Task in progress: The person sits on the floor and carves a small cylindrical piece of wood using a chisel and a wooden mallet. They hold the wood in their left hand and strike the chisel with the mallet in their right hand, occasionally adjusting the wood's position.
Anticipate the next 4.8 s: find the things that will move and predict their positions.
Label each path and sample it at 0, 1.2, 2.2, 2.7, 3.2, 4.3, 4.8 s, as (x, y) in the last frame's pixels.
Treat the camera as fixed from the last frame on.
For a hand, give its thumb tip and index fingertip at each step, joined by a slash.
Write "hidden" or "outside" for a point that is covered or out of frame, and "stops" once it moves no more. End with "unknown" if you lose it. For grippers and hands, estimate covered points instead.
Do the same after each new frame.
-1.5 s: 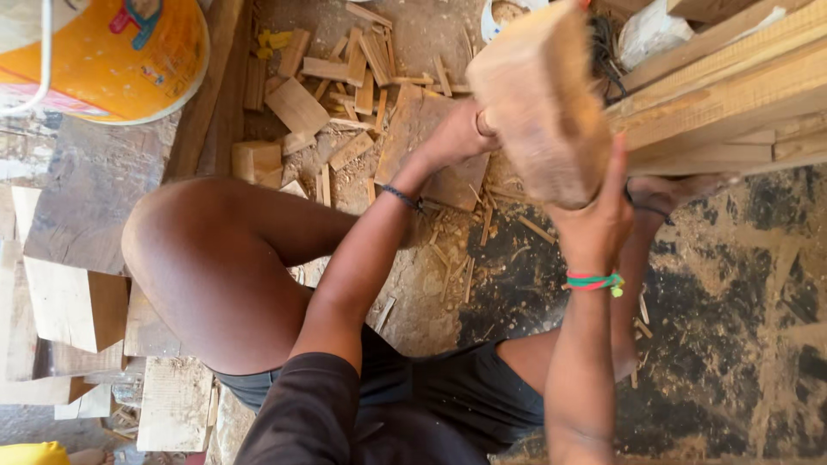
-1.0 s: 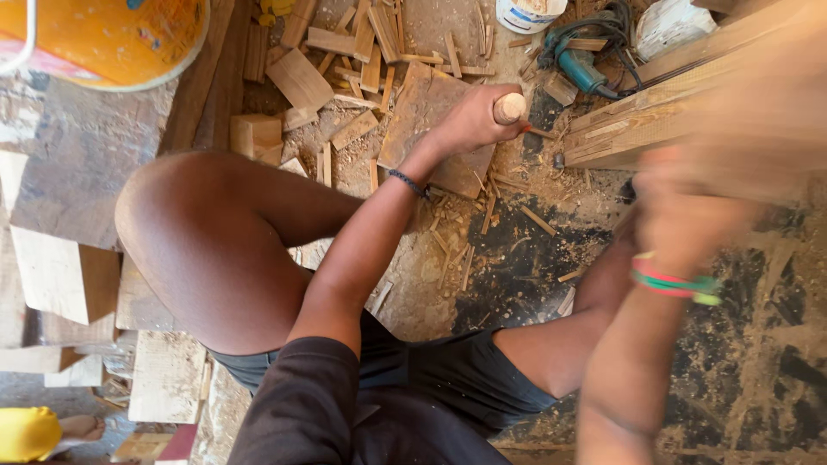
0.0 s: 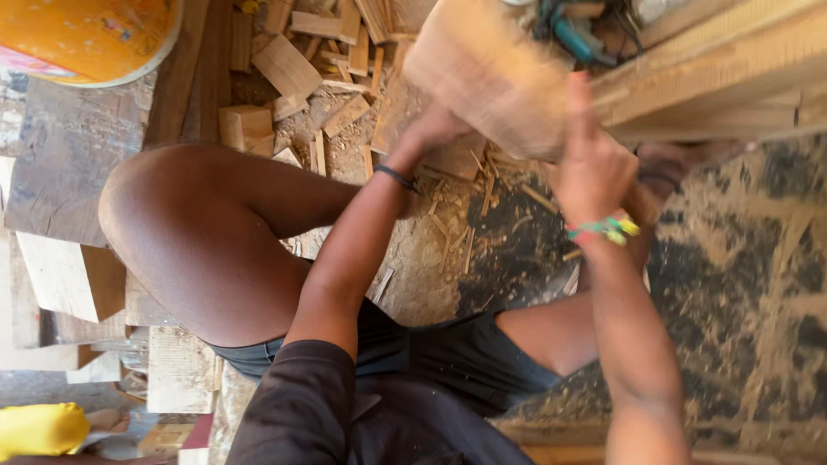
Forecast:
wooden mallet: (498, 90) (557, 82) (581, 179) (564, 176) (553, 168) (750, 123) (559, 91)
wooden-handled chisel: hidden (468, 112) (501, 94) (511, 106) (487, 46) (492, 64) (472, 82)
left hand: (484, 119)/(482, 107) (484, 130)/(480, 119) (530, 103)/(508, 92) (529, 125)/(521, 111) (517, 61)/(502, 54) (518, 73)/(496, 63) (505, 91)/(498, 65)
right hand: (565, 141)/(589, 75) (543, 139)/(646, 78) (524, 215)/(542, 209) (515, 219)/(545, 208) (508, 218)/(556, 193) (664, 149)/(789, 129) (581, 164)/(683, 91)

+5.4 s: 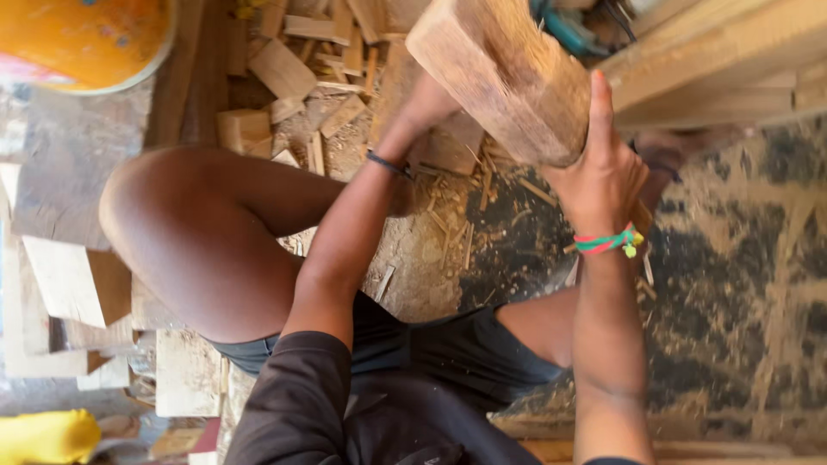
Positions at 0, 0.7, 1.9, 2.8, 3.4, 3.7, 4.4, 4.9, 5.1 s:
wooden mallet: (507, 84) (487, 66) (524, 54) (535, 64) (461, 73) (524, 33) (554, 111) (583, 134) (589, 134)
wooden-handled chisel: hidden hidden (467, 98) (475, 107) (464, 111) (459, 113) (469, 87) (477, 90) (485, 95)
left hand: (482, 91)/(477, 70) (487, 88)/(486, 55) (484, 111)/(478, 94) (482, 119)/(487, 106) (470, 129)/(479, 94) (474, 132)/(474, 115) (493, 101)/(476, 95) (504, 97)/(485, 87) (508, 102)/(492, 90)
right hand: (539, 162)/(612, 83) (526, 145)/(591, 62) (546, 130)/(632, 50) (539, 148)/(631, 79) (505, 148)/(549, 72) (522, 133)/(621, 63) (527, 187)/(595, 148) (538, 197)/(607, 166) (536, 197)/(604, 169)

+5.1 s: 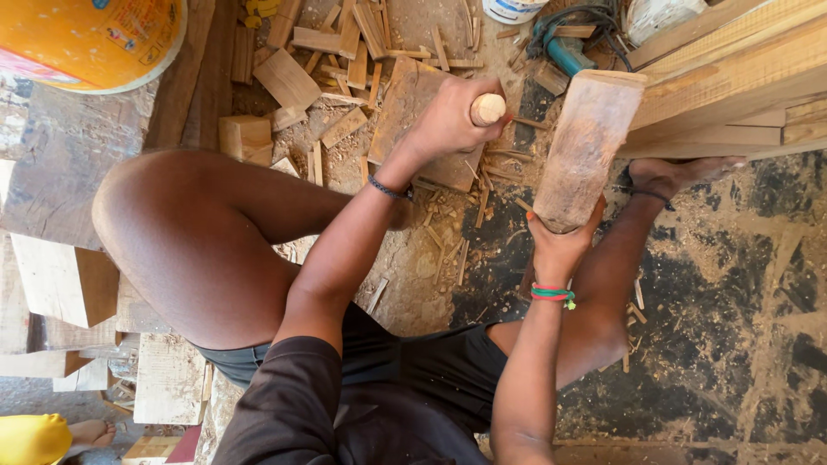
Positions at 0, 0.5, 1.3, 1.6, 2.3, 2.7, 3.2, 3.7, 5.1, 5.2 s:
wooden mallet: (585, 155) (601, 145) (706, 124) (480, 109) (474, 137) (560, 161) (528, 176) (539, 180) stops
wooden-handled chisel: (486, 111) (489, 103) (460, 94) (451, 97) (433, 101) (424, 103) (364, 37) (334, 27) (492, 135) (499, 184)
split wooden peg: hidden hidden hidden hidden hidden (454, 111) (454, 111) (454, 111) (495, 194) (486, 236)
left hand: (508, 119)/(493, 107) (506, 126)/(496, 115) (486, 109)/(471, 101) (476, 114)/(479, 90) (454, 127)/(453, 114) (446, 102)/(435, 104) (404, 4)/(390, 17) outside/(354, 6) (523, 163)/(525, 118) (541, 220)/(551, 174)
right hand: (530, 213)/(598, 190) (536, 207)/(611, 188) (591, 175)/(714, 157) (556, 163)/(586, 88) (556, 174)/(539, 107) (521, 227)/(591, 204) (540, 215)/(574, 210) (454, 156)/(464, 167) (495, 195)/(493, 192) (502, 227)/(501, 219)

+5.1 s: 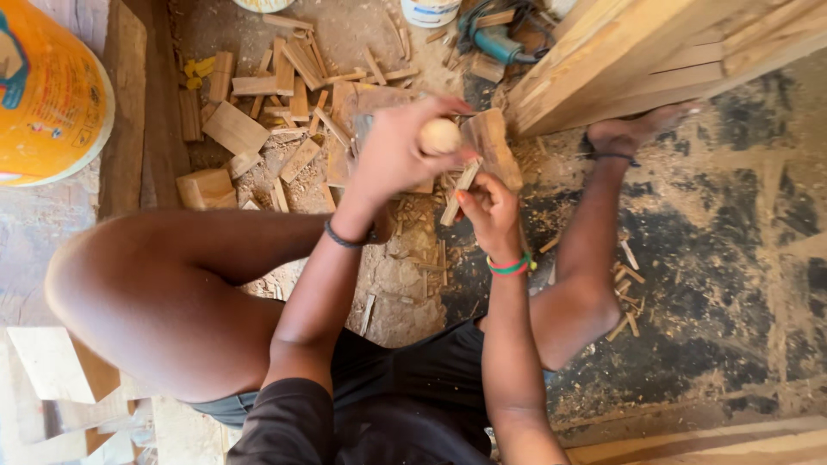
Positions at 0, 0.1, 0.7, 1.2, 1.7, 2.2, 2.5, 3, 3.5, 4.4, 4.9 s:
wooden-handled chisel: (433, 137) (453, 181) (444, 185) (428, 143) (414, 105) (401, 69) (351, 69) (413, 66) (382, 70) (384, 76) (568, 185)
split wooden peg: (460, 191) (458, 234) (512, 315) (595, 307) hidden hidden hidden hidden hidden hidden hidden
left hand: (470, 157)/(460, 114) (502, 208)/(500, 162) (501, 185)/(471, 161) unknown
right hand: (461, 193)/(459, 190) (471, 222)/(470, 214) (521, 320)/(506, 300) (601, 319)/(592, 307) (632, 314)/(635, 320) (423, 147)/(430, 146) (375, 150)/(382, 150) (410, 192)/(406, 193) (515, 153)/(503, 147) (357, 184)/(363, 159) (610, 91)/(679, 65)

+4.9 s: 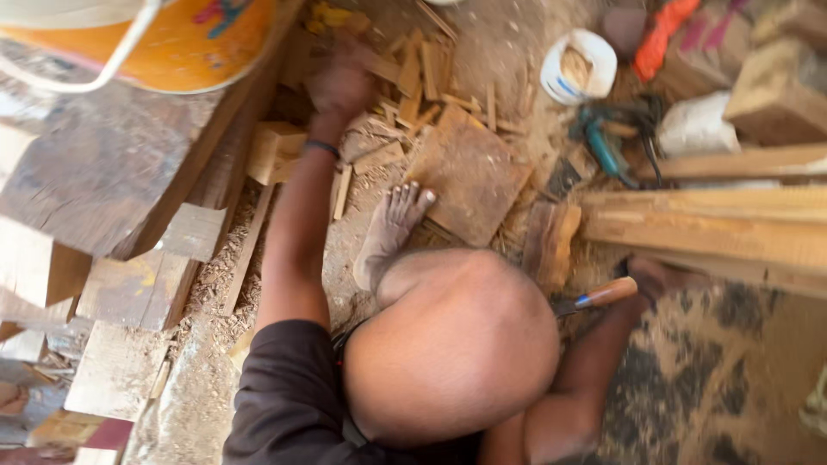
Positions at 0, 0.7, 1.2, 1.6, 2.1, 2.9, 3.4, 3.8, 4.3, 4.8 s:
wooden-handled chisel: (594, 297) (582, 278) (553, 284) (521, 290) (531, 251) (415, 94) (451, 136) (469, 183) (378, 115) (421, 142)
small rectangular wood block: hidden hidden hidden (409, 153) (487, 217) (504, 207) (489, 220) (502, 269) (506, 266) (488, 217)
left hand: (400, 100)/(377, 67) (369, 92)/(350, 77) (339, 53)/(328, 44) (407, 157)/(407, 146) (483, 226)/(500, 199) (461, 120)/(447, 106) (482, 172)/(473, 148) (491, 216)/(485, 196) (443, 140)/(419, 115) (459, 180)/(436, 152)
right hand: (679, 246)/(742, 256) (657, 237)/(763, 255) (566, 304)/(595, 306) (475, 310)/(476, 304) (471, 274)/(481, 270) (530, 207)/(536, 206) (493, 221)/(495, 223) (497, 274)/(510, 270) (501, 269)/(511, 259) (482, 220)/(489, 208)

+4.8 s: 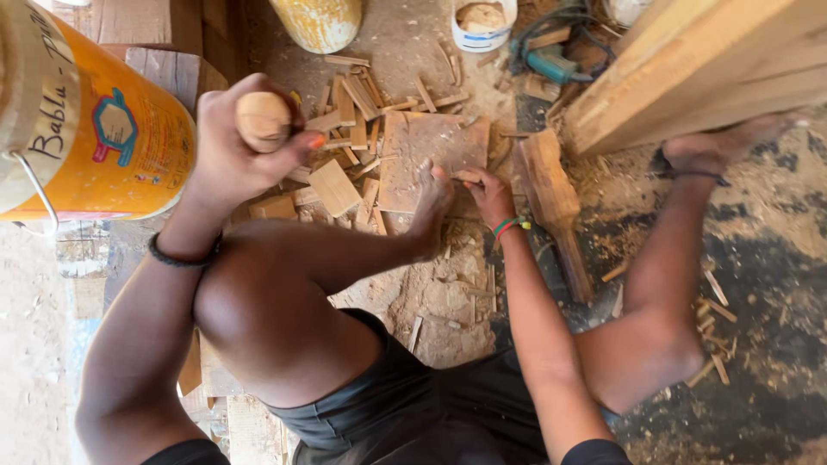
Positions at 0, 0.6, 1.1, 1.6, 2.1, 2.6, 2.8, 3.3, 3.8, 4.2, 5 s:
wooden mallet: (552, 194) (552, 194) (552, 194) (538, 183) (534, 194) (533, 194) (538, 190) (638, 178) (709, 222) (764, 238) (748, 186)
wooden-handled chisel: (264, 123) (187, 115) (154, 92) (518, 82) (487, 115) (508, 135) (484, 119) (507, 133) (499, 119) (513, 126) (518, 128)
left hand: (317, 135)/(286, 125) (248, 116)/(218, 116) (244, 102)/(221, 94) (555, 86)/(539, 63) (515, 126)/(497, 119) (526, 149)/(512, 140) (509, 141)/(498, 132) (525, 148)/(511, 135) (520, 138)/(511, 127) (530, 144)/(518, 129) (532, 147)/(522, 129)
right hand: (466, 184)/(467, 170) (461, 175)/(455, 159) (527, 189)/(535, 182) (525, 227)/(554, 220) (512, 234)/(546, 221) (511, 231)/(537, 222) (520, 237)/(527, 232) (553, 252)/(565, 239) (581, 269)/(601, 247) (675, 226)/(785, 205) (686, 185)/(802, 162)

